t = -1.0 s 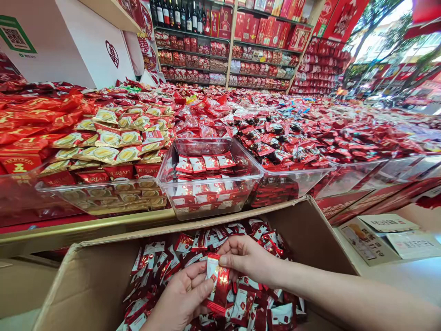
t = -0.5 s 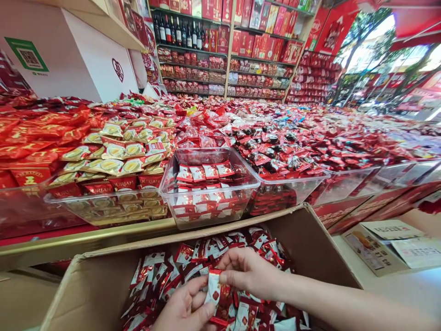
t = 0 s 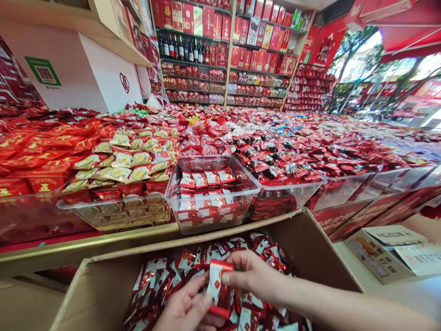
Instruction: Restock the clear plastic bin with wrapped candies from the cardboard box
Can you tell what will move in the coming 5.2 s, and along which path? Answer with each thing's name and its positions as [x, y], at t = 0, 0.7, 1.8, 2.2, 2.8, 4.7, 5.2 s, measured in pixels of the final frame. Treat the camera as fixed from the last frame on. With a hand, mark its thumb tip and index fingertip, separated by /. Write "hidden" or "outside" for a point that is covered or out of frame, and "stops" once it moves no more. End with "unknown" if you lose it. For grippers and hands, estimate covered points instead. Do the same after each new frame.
bunch of red and white wrapped candies: [219, 287] [227, 301] hidden hidden hidden hidden hidden
left hand: [213, 288]/[211, 271] [228, 312]/[230, 297] unknown
right hand: [220, 274]/[225, 274] [232, 296]/[229, 287] [227, 182]/[228, 182] [234, 188]/[235, 192] [233, 185]/[232, 185] [193, 192]/[191, 190] [192, 201]/[191, 194]

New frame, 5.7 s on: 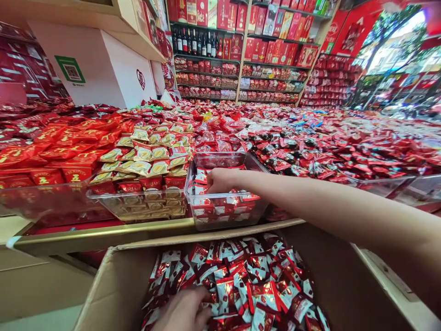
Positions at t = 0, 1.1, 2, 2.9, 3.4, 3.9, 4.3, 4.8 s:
bunch of red and white wrapped candies: hidden [208, 265] [212, 281] [208, 289] hidden hidden hidden hidden
right hand: [212, 198]/[211, 194] [220, 259]/[220, 262] [222, 283]/[217, 270] [232, 308]/[233, 306] [235, 188]/[237, 188] [237, 196]/[230, 193] [233, 193]/[226, 193] [219, 292]/[211, 287]

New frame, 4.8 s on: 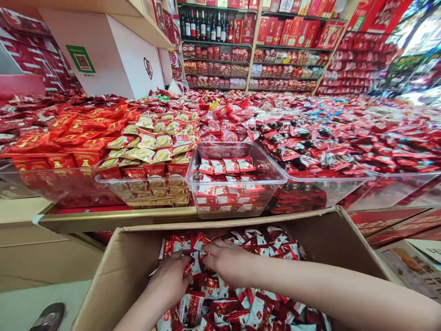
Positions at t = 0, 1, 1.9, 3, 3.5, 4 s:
bunch of red and white wrapped candies: hidden [193, 255] [205, 271] hidden hidden hidden
left hand: [189, 275]/[193, 262] [195, 260]/[196, 239] [197, 246]/[203, 234] [198, 261]/[215, 261] unknown
right hand: [219, 274]/[211, 268] [203, 260]/[199, 250] [216, 260]/[219, 263] [226, 179]/[221, 183] [211, 183]/[207, 184] [211, 182]/[208, 174]

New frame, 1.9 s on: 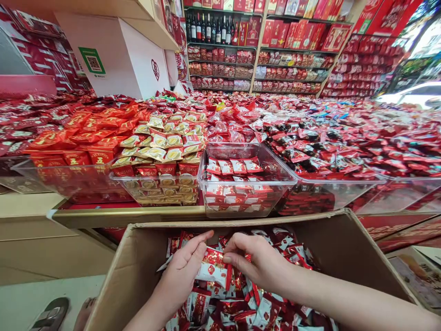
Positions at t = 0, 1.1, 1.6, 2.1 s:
left hand: [206, 243]/[211, 232] [210, 258]/[224, 259] unknown
right hand: [226, 257]/[228, 260] [234, 179]/[229, 182] [219, 182]/[215, 183] [219, 181]/[216, 173]

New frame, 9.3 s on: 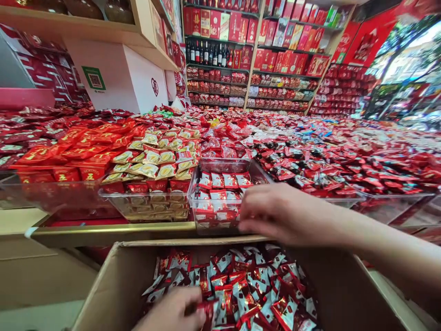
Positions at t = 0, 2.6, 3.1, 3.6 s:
right hand: [242, 226]/[243, 228] [206, 186]/[203, 180] [204, 191]/[200, 175] [205, 183]/[202, 180]

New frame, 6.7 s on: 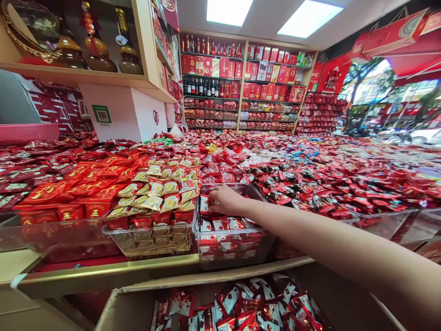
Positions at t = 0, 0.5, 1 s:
right hand: [209, 211]/[211, 201] [205, 199]/[207, 194] outside

